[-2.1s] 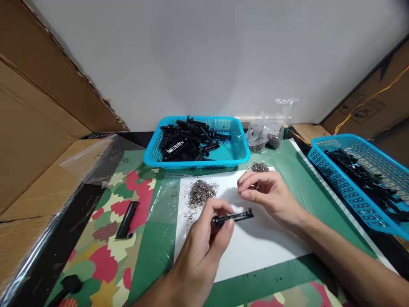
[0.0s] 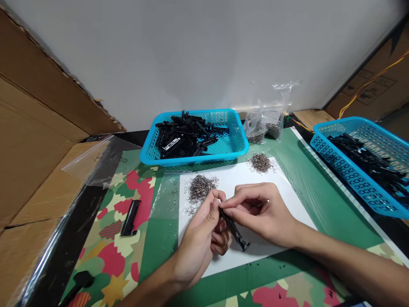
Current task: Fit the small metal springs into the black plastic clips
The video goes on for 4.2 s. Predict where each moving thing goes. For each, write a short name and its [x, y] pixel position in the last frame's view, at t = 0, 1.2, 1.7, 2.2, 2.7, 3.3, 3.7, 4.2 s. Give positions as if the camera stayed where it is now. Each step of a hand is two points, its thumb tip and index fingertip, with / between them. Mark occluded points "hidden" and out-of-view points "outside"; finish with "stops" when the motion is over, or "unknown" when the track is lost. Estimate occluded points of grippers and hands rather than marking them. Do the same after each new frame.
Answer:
black plastic clip: [233, 229] [230, 192] [231, 194] [234, 194] [230, 197] [229, 200] [230, 198] [226, 197]
thin metal pin tool: hidden [253, 216] [254, 203] [256, 189] [237, 193] [232, 196] [240, 184] [245, 188]
left hand: [221, 197]/[222, 209] [223, 201]/[225, 189] [222, 201]/[226, 196] [222, 201]/[228, 196] [224, 203]/[227, 202] [225, 204]/[228, 204] [226, 204]/[231, 202] [223, 202]/[228, 199]
right hand: [226, 213]/[220, 215] [237, 194]/[237, 198] [243, 186]/[226, 177] [254, 171]/[245, 185] [238, 178]/[237, 196] [229, 181]/[235, 199] [231, 184]/[234, 201] [237, 189]/[237, 205]

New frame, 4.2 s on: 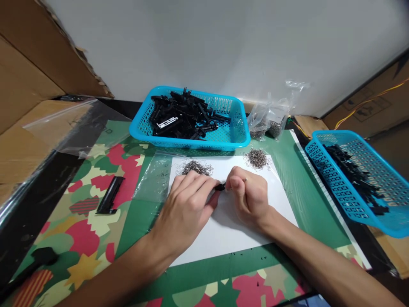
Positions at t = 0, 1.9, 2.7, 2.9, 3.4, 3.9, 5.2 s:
thin metal pin tool: [243, 180] hidden [219, 196] hidden hidden hidden [239, 215]
left hand: [214, 192]/[220, 190] [199, 175]/[201, 179] [184, 180]/[195, 181] [187, 187]/[200, 186] [183, 204]/[202, 204] [188, 209]/[205, 216] [190, 178]/[198, 179]
right hand: [235, 179]/[231, 196] [324, 138]/[317, 137] [224, 195]/[214, 192] [231, 169]/[219, 167] [180, 125]/[189, 128] [190, 132]/[193, 133] [218, 209]/[213, 209]

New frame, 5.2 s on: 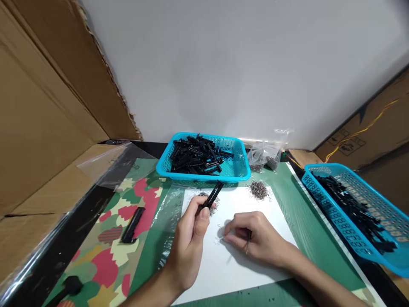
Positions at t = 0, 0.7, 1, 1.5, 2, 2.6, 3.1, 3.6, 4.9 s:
black plastic clip: [211, 199] [216, 198] [217, 198] [218, 203] [223, 202] [219, 199] [221, 200] [224, 205] [232, 215]
thin metal pin tool: [247, 246] [239, 253] [240, 244] [249, 231] hidden hidden hidden hidden [266, 256]
small metal spring: hidden hidden hidden hidden hidden [232, 221] [232, 223] [238, 216] hidden
left hand: [206, 208]/[211, 208] [214, 206]/[214, 193] [214, 207]/[213, 196] [223, 216]/[227, 213] [230, 227]/[232, 227] [226, 219]/[226, 226] [229, 221]/[228, 228] [223, 222]/[224, 205] [221, 228]/[220, 228]
right hand: [228, 239]/[223, 240] [236, 235]/[228, 237] [232, 233]/[227, 234] [234, 224]/[236, 231] [233, 224]/[235, 230] [235, 223]/[233, 224] [235, 226]/[233, 227] [244, 224]/[242, 225] [240, 235]/[232, 234]

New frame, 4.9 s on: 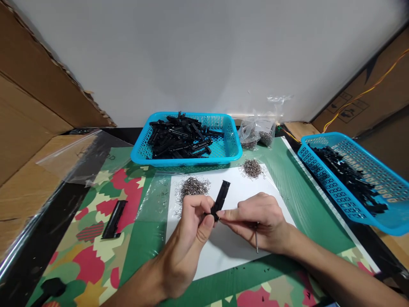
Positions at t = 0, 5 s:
black plastic clip: [220, 200] [215, 224]
left hand: [208, 216]/[207, 215] outside

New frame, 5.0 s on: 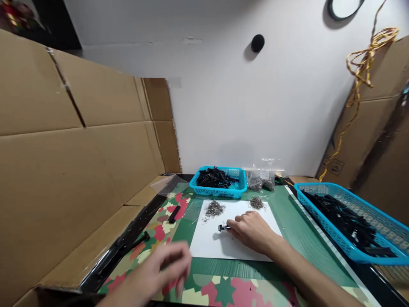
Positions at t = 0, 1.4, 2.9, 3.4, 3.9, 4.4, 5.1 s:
black plastic clip: [226, 227] [241, 212] [236, 212] [237, 212] [238, 212] [232, 198] [233, 200]
left hand: [192, 264]/[188, 281] [238, 216]/[237, 213] [235, 216]/[234, 219] [236, 214]/[235, 218] [236, 214]/[235, 217] [232, 201]/[229, 200] [231, 204]/[231, 202]
right hand: [230, 227]/[234, 228] [241, 215]/[240, 211] [235, 202]/[238, 205] [234, 202]/[238, 206] [236, 197]/[240, 201] [260, 193]/[255, 195] [253, 203]/[250, 206]

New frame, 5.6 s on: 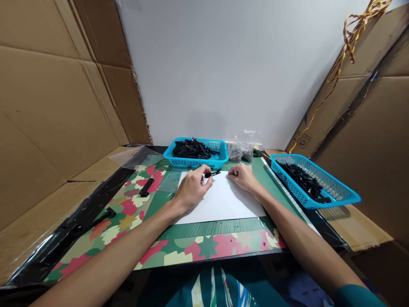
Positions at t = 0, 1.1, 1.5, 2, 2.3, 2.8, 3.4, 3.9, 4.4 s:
black plastic clip: [213, 174] [217, 171] [218, 178] [219, 182] stops
left hand: [211, 178]/[211, 176] [216, 175]/[214, 172] [219, 181]/[220, 175] [219, 185]/[220, 183] stops
right hand: [229, 176]/[228, 176] [223, 167]/[226, 168] [222, 173]/[226, 174] [228, 178]/[229, 180] [227, 180]/[229, 182] [225, 179]/[227, 181] [223, 179]/[227, 182] [225, 177]/[228, 183] [225, 169]/[227, 175]

